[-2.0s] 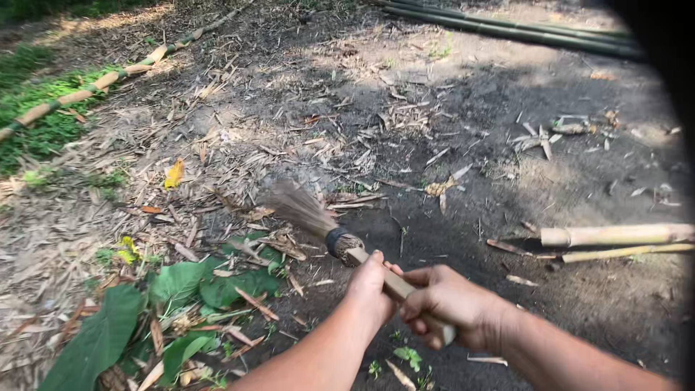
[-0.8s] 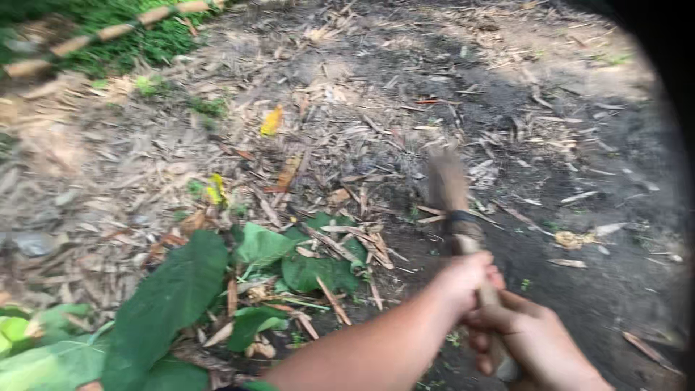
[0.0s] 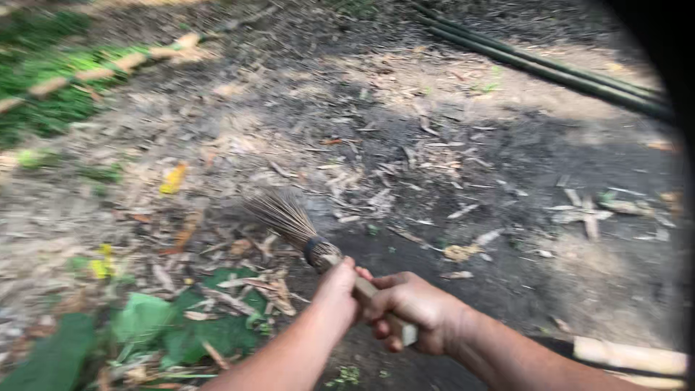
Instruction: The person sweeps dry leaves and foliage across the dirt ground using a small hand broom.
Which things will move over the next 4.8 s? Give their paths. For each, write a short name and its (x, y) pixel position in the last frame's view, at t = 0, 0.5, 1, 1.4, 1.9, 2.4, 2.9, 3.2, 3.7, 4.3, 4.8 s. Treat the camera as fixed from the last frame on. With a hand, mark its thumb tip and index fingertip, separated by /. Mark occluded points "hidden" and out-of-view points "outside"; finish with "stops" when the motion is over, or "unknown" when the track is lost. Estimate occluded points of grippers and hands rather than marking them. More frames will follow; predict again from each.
stick broom with wooden handle: (323, 254) (348, 257) (186, 200) (165, 215) (134, 297) (264, 385) (169, 235) (127, 358) (144, 339) (102, 332) (145, 243)
bunch of large green leaves: (130, 335) (130, 335) (130, 335) (130, 335) (130, 335) (130, 335) (67, 379) outside (47, 389) (22, 352) (2, 348)
left hand: (347, 259)/(353, 267) (366, 269)/(368, 280) (229, 201)/(236, 207) (210, 215)/(216, 222) (168, 286)/(176, 290) (289, 336)/(290, 336) (200, 234)/(210, 239) (180, 320)/(198, 322) (197, 310)/(202, 313) (171, 300)/(179, 302) (186, 246)/(197, 251)
right hand: (369, 312)/(357, 298) (338, 285)/(339, 286) (222, 250)/(221, 232) (208, 251)/(218, 254) (209, 287)/(222, 282) (304, 319)/(312, 320) (211, 269)/(220, 268) (219, 330)/(222, 324) (184, 340)/(195, 339) (183, 324)/(194, 324) (186, 260)/(193, 260)

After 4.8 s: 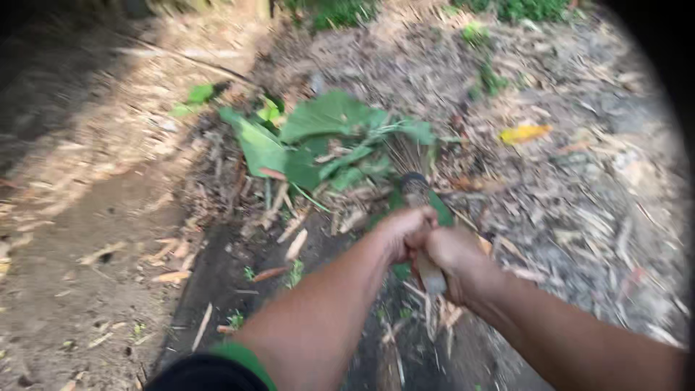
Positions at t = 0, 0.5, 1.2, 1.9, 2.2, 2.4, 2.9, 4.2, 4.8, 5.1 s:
stick broom with wooden handle: (415, 189) (342, 204) (298, 157) (270, 189) (299, 124) (303, 117) (208, 200) (172, 187) (215, 118) (246, 166)
bunch of large green leaves: (337, 141) (341, 136) (320, 135) (344, 113) (331, 113) (340, 113) (332, 120) (326, 119) (346, 123) (354, 126)
left hand: (433, 218)/(434, 229) (362, 231)/(364, 242) (331, 202)/(332, 206) (308, 205)/(307, 209) (318, 146)/(318, 155) (324, 138)/(326, 147) (251, 202)/(259, 201) (220, 183)/(225, 190) (244, 141)/(248, 151) (286, 177)/(291, 176)
right hand: (410, 237)/(414, 242) (329, 273)/(332, 278) (285, 178)/(288, 178) (258, 207)/(262, 208) (283, 163)/(286, 162) (283, 155)/(287, 156) (235, 205)/(241, 205) (175, 187)/(181, 185) (189, 160)/(193, 160) (245, 170)/(249, 172)

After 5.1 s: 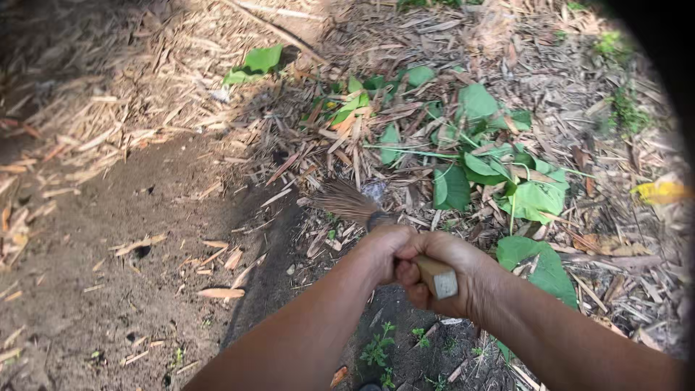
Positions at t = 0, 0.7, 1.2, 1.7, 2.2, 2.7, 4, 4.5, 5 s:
stick broom with wooden handle: (381, 224) (339, 199) (348, 147) (491, 152) (517, 343) (625, 250) outside outside outside
bunch of large green leaves: (472, 152) (476, 148) (476, 148) (476, 148) (476, 148) (498, 153) (546, 142) (608, 183) hidden
left hand: (419, 237)/(428, 238) (363, 200)/(375, 206) (367, 169)/(367, 171) (491, 194)/(487, 195) (515, 342)/(507, 348) (616, 278)/(614, 284) (689, 316)/(680, 327) outside outside
right hand: (402, 251)/(406, 253) (364, 233)/(371, 235) (341, 184)/(345, 185) (423, 205)/(426, 210) (456, 313)/(452, 306) (617, 352)/(620, 352) (666, 340)/(657, 345) outside outside

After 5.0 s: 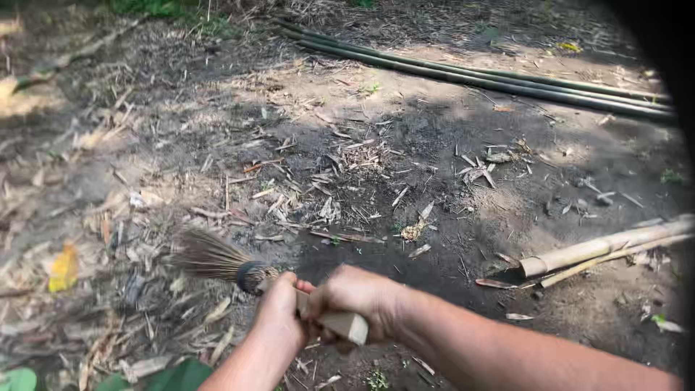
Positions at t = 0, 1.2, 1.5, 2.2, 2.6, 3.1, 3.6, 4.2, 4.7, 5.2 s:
stick broom with wooden handle: (258, 278) outside outside outside hidden hidden hidden hidden hidden hidden
left hand: (286, 274)/(295, 282) outside outside outside unknown
right hand: (313, 313)/(312, 319) outside outside outside unknown

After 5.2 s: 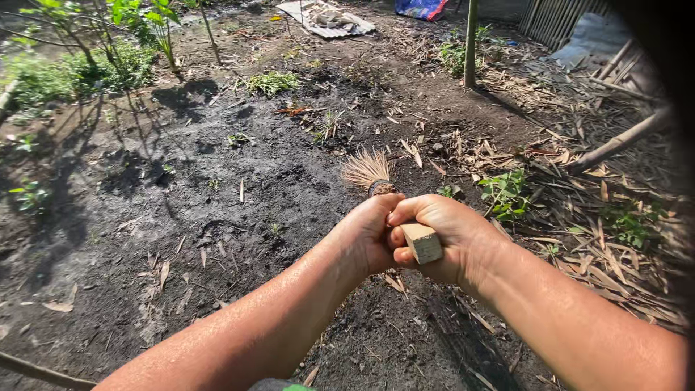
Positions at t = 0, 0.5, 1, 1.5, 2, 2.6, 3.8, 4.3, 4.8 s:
stick broom with wooden handle: (383, 191) (315, 129) (318, 100) (383, 57) (369, 43) (394, 19) outside outside (392, 17)
left hand: (407, 200)/(420, 209) (334, 136)/(333, 141) (339, 105)/(343, 108) (395, 68)/(402, 70) (390, 56)/(395, 58) (404, 37)/(412, 37) (405, 6)/(407, 8) outside (399, 27)/(401, 27)
right hand: (394, 219)/(395, 216) (312, 137)/(312, 138) (325, 112)/(325, 110) (383, 63)/(381, 61) (375, 43)/(376, 44) (393, 17)/(391, 18) outside outside (396, 10)/(396, 12)

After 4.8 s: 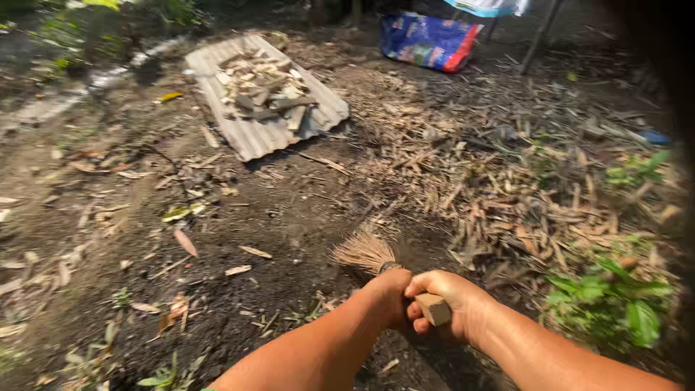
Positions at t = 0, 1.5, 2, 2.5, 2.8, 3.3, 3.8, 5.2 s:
stick broom with wooden handle: (392, 269) (373, 160) (335, 112) (372, 128) (409, 74) (352, 97) (372, 31) (376, 58)
left hand: (417, 285)/(427, 292) (407, 181)/(420, 181) (345, 129)/(349, 139) (393, 147)/(397, 149) (404, 95)/(410, 101) (370, 110)/(376, 114) (374, 51)/(382, 57) (389, 71)/(390, 72)
right hand: (407, 278)/(410, 279) (393, 159)/(390, 161) (311, 114)/(315, 117) (376, 124)/(376, 127) (378, 83)/(383, 79) (358, 95)/(357, 97) (336, 42)/(348, 42) (378, 56)/(377, 59)

